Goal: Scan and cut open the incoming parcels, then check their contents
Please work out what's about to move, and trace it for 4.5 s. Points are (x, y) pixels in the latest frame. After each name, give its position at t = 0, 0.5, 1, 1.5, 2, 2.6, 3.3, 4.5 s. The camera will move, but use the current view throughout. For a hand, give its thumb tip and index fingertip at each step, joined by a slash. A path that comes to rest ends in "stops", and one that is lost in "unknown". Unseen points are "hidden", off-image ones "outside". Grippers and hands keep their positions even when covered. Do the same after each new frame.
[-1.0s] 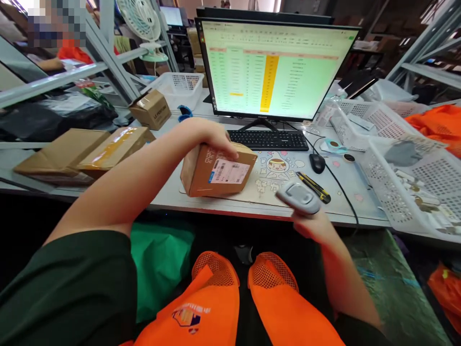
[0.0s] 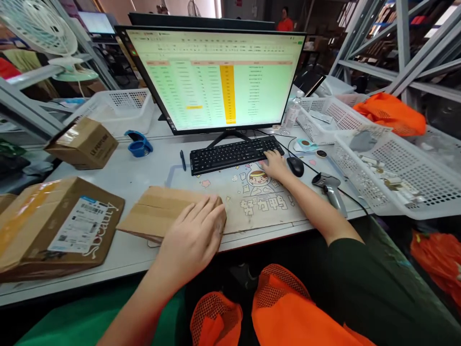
small cardboard box with clear tape: (169, 215) (158, 236) (178, 227) (177, 231) (176, 228) (163, 216) (189, 209) (183, 216)
black and yellow utility knife: (293, 202) (280, 214) (262, 230) (232, 255) (235, 228) (267, 227) (226, 225) (288, 198)
left hand: (217, 229)/(227, 207) (177, 262)/(173, 255) (194, 255)/(194, 247) (193, 261)/(191, 256) (186, 260)/(188, 261) (107, 225)/(107, 227) (199, 237)/(192, 216) (187, 245)/(188, 232)
right hand: (265, 163)/(266, 155) (275, 171)/(280, 165) (270, 235)/(266, 219) (235, 259)/(221, 242) (240, 230)/(234, 209) (265, 231)/(259, 212) (230, 231)/(224, 210) (286, 201)/(294, 201)

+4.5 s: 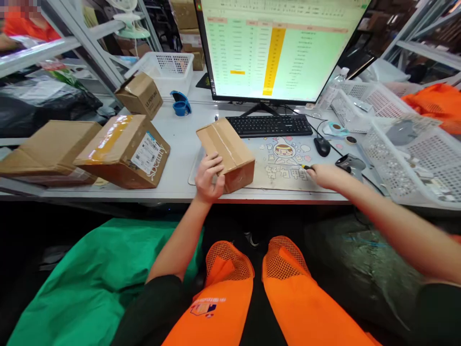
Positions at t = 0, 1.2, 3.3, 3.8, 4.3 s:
white product box: hidden (223, 139) hidden hidden (219, 161)
left hand: (228, 175)/(228, 168) (196, 153)/(202, 152) unknown
right hand: (307, 173)/(313, 175) (264, 152)/(255, 152) unknown

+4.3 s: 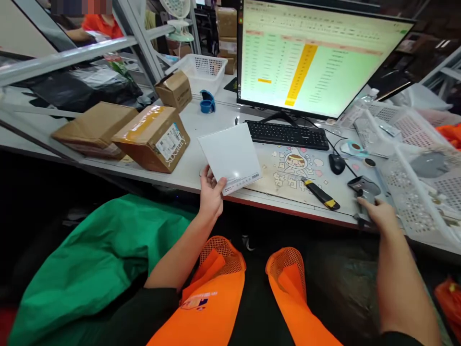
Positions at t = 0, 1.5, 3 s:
gray barcode scanner: (365, 193) (331, 192) (365, 189)
white product box: (230, 159) (246, 150) (215, 158)
left hand: (225, 177)/(210, 165) (246, 174)/(226, 163) (225, 184)/(199, 170)
right hand: (359, 198)/(364, 202) (321, 198)/(324, 190) (298, 142)/(305, 139)

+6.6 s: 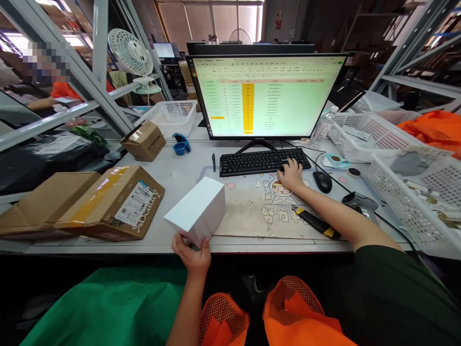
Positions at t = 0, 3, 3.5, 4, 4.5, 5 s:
cardboard box with yellow tape: (112, 203) (138, 219) (209, 215) (165, 223) (154, 216) (149, 220)
gray barcode scanner: (362, 205) (365, 211) (301, 227) (370, 214) (376, 217) (376, 217)
left hand: (209, 238)/(176, 232) (148, 227)/(99, 226) (224, 234)/(176, 214) (154, 238)/(143, 224) (181, 257)/(167, 235) (185, 251)/(176, 236)
right hand: (278, 171)/(282, 166) (361, 215)/(375, 220) (297, 250)/(294, 229) (369, 211)/(376, 213) (284, 166)/(287, 160) (308, 219)/(313, 209)

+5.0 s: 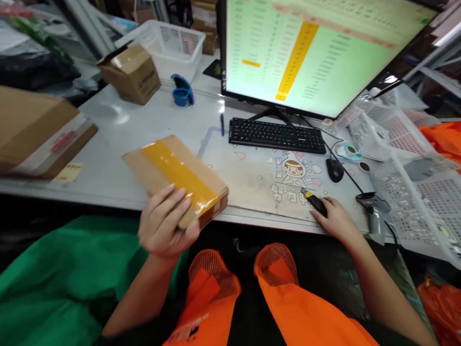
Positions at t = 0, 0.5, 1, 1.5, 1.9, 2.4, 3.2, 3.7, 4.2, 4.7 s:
cardboard box with yellow tape: (178, 180) (180, 194) (179, 193) (179, 190) (220, 186) (221, 184) (261, 197) (259, 203) (255, 196) (259, 212)
black and yellow utility knife: (316, 203) (241, 230) (246, 209) (311, 222) (272, 225) (269, 213) (275, 218) (352, 200) (341, 209) (341, 209)
left hand: (195, 219)/(189, 202) (198, 223)/(197, 198) (195, 222)/(197, 202) (137, 198)/(142, 184) (239, 220)/(230, 198) (237, 216)/(232, 202) (245, 223)/(233, 211) (245, 212)/(232, 206) (266, 173)/(271, 158) (263, 205)/(258, 192)
right hand: (312, 203)/(317, 195) (246, 240)/(239, 216) (260, 209)/(257, 189) (307, 227)/(306, 211) (275, 234)/(270, 214) (271, 221)/(265, 204) (284, 227)/(275, 205) (344, 199)/(347, 196) (288, 194)/(291, 170) (312, 231)/(304, 239)

